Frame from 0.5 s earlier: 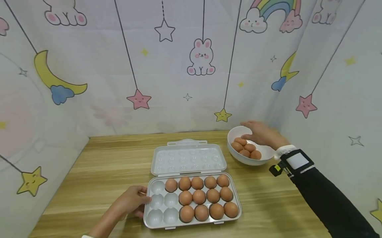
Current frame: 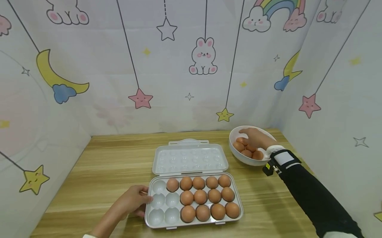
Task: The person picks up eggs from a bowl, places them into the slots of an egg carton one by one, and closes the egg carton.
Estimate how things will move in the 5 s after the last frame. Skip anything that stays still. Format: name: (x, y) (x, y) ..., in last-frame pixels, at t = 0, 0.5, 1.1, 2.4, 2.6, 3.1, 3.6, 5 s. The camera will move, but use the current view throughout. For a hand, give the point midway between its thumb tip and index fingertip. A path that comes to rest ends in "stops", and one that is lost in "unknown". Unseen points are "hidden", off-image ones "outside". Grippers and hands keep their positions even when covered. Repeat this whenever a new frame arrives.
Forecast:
brown egg: (241, 140) (239, 140) (241, 140) (253, 127) (255, 124) (246, 123) (227, 130) (176, 189)
right hand: (236, 137) (234, 141) (234, 141) (246, 127) (248, 124) (239, 121) (220, 132) (171, 190)

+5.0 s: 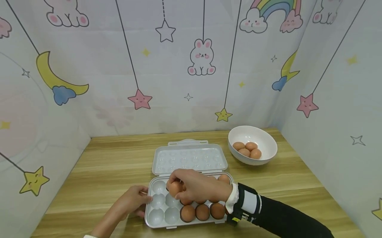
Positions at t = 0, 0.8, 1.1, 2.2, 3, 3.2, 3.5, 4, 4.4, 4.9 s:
brown egg: (175, 188) (172, 199) stops
right hand: (170, 189) (167, 200) (167, 198) (201, 165) (230, 136) (233, 132) (238, 129) (239, 135) (241, 140) (241, 144)

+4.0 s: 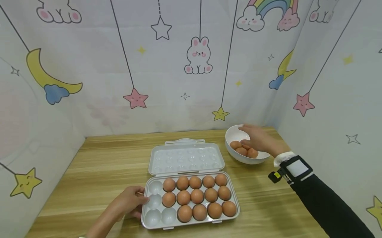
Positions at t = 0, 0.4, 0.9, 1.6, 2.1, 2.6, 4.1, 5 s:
brown egg: (248, 146) (248, 146) (246, 144) (246, 144) (247, 139) (251, 127) (209, 146) (177, 196)
right hand: (236, 135) (238, 139) (238, 143) (238, 142) (240, 137) (242, 126) (203, 148) (170, 200)

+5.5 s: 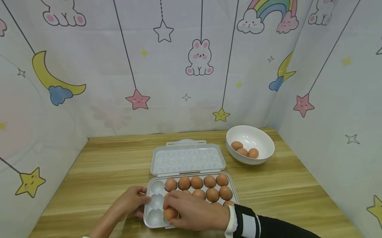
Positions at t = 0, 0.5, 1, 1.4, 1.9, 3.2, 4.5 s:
right hand: (165, 214) (164, 218) (165, 217) (167, 209) (181, 183) (227, 130) (228, 141)

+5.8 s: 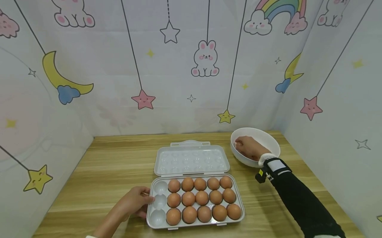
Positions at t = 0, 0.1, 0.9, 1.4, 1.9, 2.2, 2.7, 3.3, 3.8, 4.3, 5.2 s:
brown egg: (239, 145) (239, 145) (242, 141) (244, 135) (245, 121) (236, 121) (211, 134) (185, 154) (168, 169) (162, 177) (160, 186)
right hand: (231, 143) (231, 143) (233, 140) (236, 135) (236, 121) (228, 121) (203, 134) (179, 154) (162, 170) (155, 177) (156, 186)

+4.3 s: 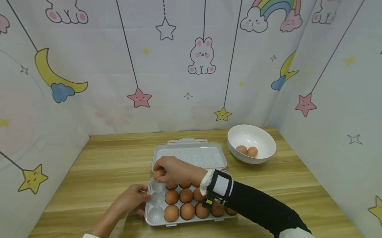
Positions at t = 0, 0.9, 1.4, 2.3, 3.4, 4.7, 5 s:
brown egg: (159, 175) (158, 184) stops
right hand: (153, 175) (154, 184) (152, 178) (195, 143) (247, 126) (247, 151) (247, 152)

